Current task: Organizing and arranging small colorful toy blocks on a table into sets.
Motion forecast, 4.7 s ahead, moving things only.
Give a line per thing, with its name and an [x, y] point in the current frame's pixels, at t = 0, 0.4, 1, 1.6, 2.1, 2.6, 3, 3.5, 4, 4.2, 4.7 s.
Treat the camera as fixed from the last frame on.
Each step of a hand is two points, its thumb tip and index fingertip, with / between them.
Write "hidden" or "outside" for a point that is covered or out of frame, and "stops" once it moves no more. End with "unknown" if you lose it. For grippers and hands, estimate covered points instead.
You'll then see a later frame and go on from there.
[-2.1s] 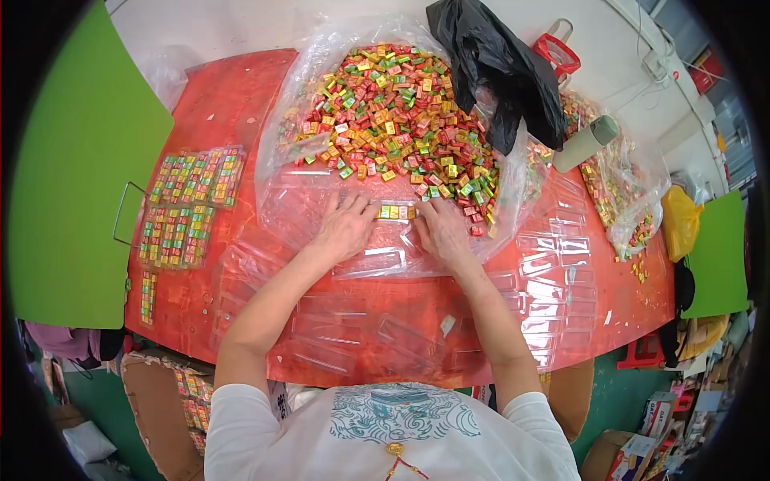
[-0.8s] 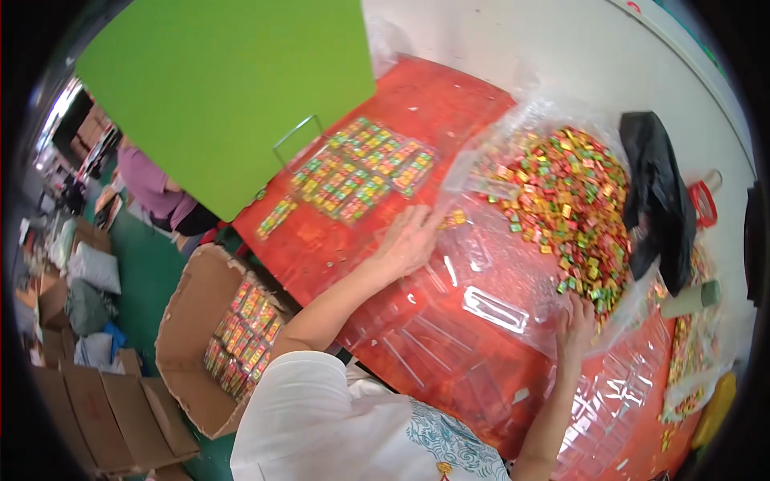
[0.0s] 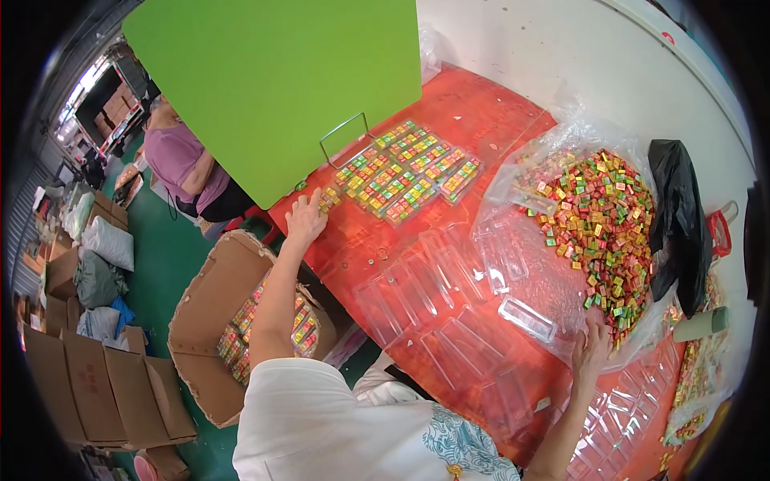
left hand: [320, 214]/[317, 190] [321, 214]/[322, 192] [492, 249]/[513, 228] [567, 281]/[582, 271] [543, 318]/[554, 314] [538, 318]/[550, 315] [537, 315]/[551, 311] [532, 288]/[546, 278] [539, 273]/[552, 263] [544, 291]/[560, 284] [564, 277]/[572, 272]
right hand: [582, 335]/[590, 319] [582, 336]/[588, 323] [591, 304]/[599, 300] [581, 298]/[587, 287] [576, 310]/[583, 303] [572, 292]/[576, 290] [568, 287]/[571, 287] outside/[586, 480] [533, 448]/[535, 444] [546, 462]/[544, 452] outside

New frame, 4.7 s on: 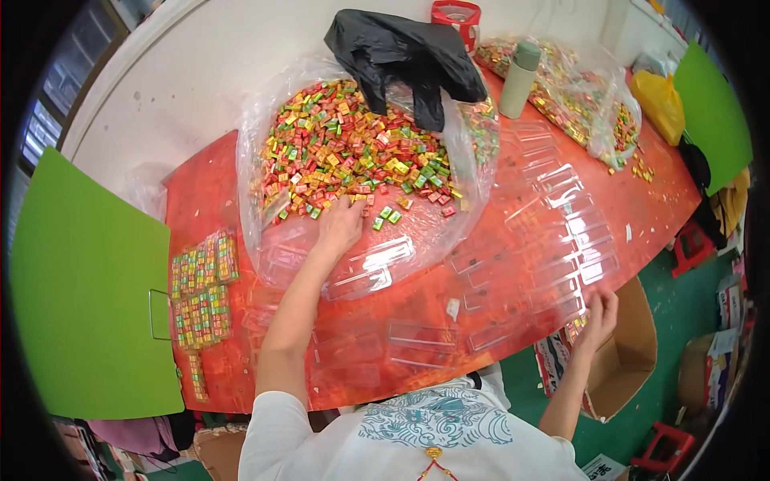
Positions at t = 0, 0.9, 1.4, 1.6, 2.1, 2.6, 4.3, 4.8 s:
left hand: [359, 215]/[362, 203] [361, 235]/[356, 218] [345, 225]/[337, 212] [338, 218]/[330, 204] [360, 230]/[353, 212] [368, 237]/[365, 221] stops
right hand: [596, 296]/[599, 288] [382, 221]/[387, 213] [386, 235]/[383, 223] [392, 233]/[384, 223] [376, 211]/[380, 203] [386, 234]/[385, 219] [395, 228]/[389, 219] [395, 222]/[393, 213]

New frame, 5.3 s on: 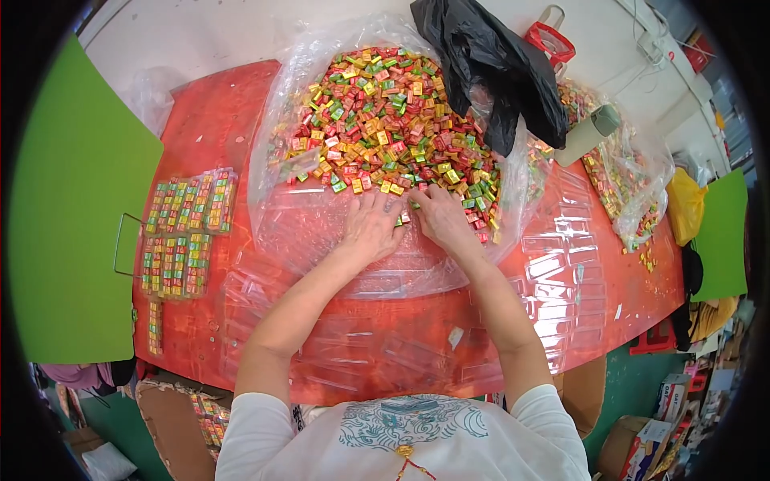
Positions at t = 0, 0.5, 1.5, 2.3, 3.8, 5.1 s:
clear plastic tray with a row of blocks: hidden hidden [389, 255] [393, 244] [400, 245] [403, 245]
row of small colorful blocks: [399, 218] [402, 216] [397, 215] [398, 217] [401, 244] [404, 246]
left hand: [399, 229]/[398, 205] [395, 229]/[395, 202] [361, 243]/[360, 217] [379, 230]/[377, 205] [384, 251]/[389, 234] [397, 266]/[394, 223]
right hand: [420, 210]/[416, 198] [437, 228]/[436, 211] [418, 253]/[421, 244] [422, 222]/[414, 197] [417, 251]/[415, 234] [428, 243]/[431, 236]

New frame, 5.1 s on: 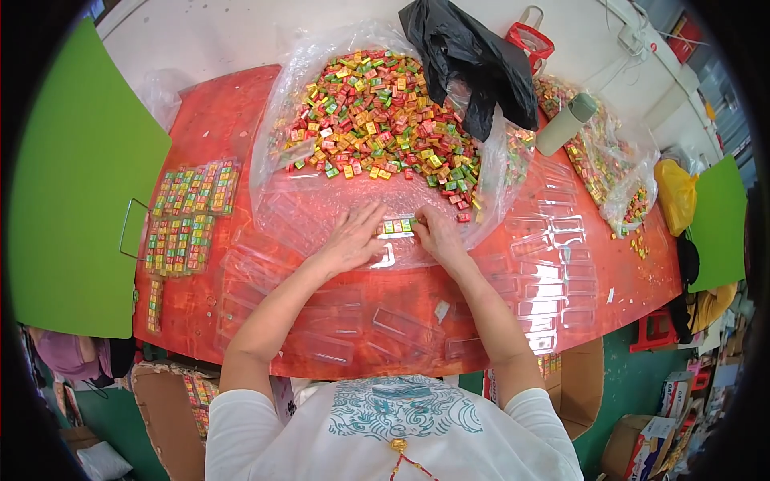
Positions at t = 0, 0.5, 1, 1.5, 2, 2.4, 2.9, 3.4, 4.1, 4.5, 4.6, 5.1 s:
clear plastic tray with a row of blocks: [392, 227] [388, 226] [386, 220] [395, 213] [208, 243] [150, 298] [152, 301] hidden hidden hidden hidden hidden
row of small colorful blocks: [392, 226] [388, 227] [387, 221] [404, 212] [210, 239] [150, 295] [153, 295] hidden hidden hidden hidden hidden
left hand: [385, 245]/[383, 206] [361, 241]/[363, 209] [367, 237]/[368, 209] [404, 224]/[400, 200] [227, 251]/[217, 231] [154, 297]/[146, 286] [166, 301]/[151, 284] [162, 272]/[142, 251] [490, 232]/[506, 199] [507, 270]/[525, 238] [505, 276]/[524, 244] [506, 297]/[526, 267]
right hand: [416, 225]/[418, 218] [413, 219]/[419, 217] [409, 211]/[411, 212] [455, 225]/[453, 218] [472, 250]/[470, 242] [467, 251]/[464, 244] [464, 259]/[463, 254] [453, 282]/[454, 266] [475, 341]/[474, 330] [478, 350]/[479, 340] [475, 350]/[476, 341] [458, 342]/[465, 324]

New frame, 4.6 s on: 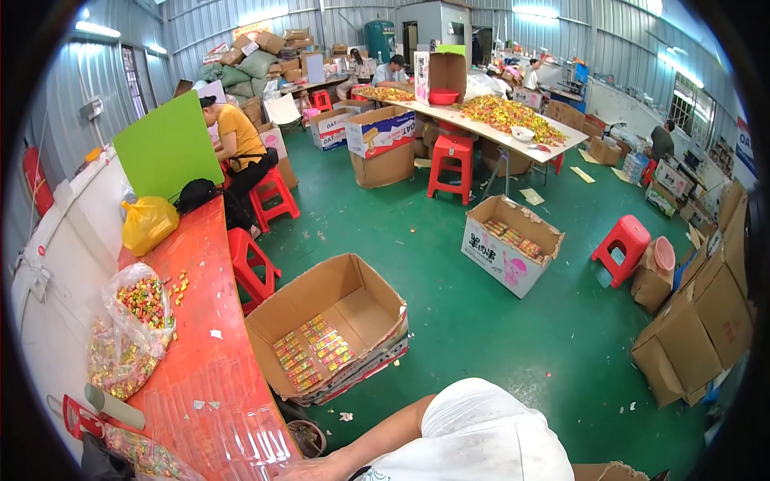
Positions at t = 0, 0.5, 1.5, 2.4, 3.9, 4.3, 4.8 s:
left hand: outside outside outside/[212, 478] [246, 479]/[220, 466] outside outside outside

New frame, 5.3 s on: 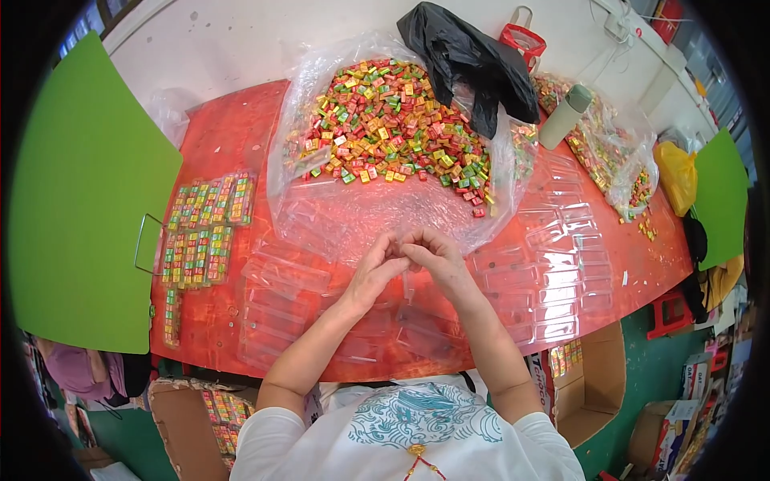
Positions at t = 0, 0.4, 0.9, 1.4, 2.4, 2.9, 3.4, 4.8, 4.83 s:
empty clear plastic tray: [403, 259] [411, 264] [405, 259] [385, 230] [403, 187] [382, 172] stops
left hand: [404, 258]/[409, 237] [402, 254]/[411, 236] [403, 255]/[409, 236] [379, 232]/[386, 223] [383, 232]/[393, 208] [377, 194]/[383, 171] [350, 190]/[357, 172] [342, 194]/[337, 190] [342, 195]/[336, 191]
right hand: [405, 245]/[400, 244] [408, 243]/[401, 244] [405, 243]/[400, 245] [441, 211]/[437, 216] [432, 228]/[430, 220] [407, 186]/[405, 174] [406, 194]/[403, 180] [375, 200]/[381, 192] [375, 199]/[381, 191]

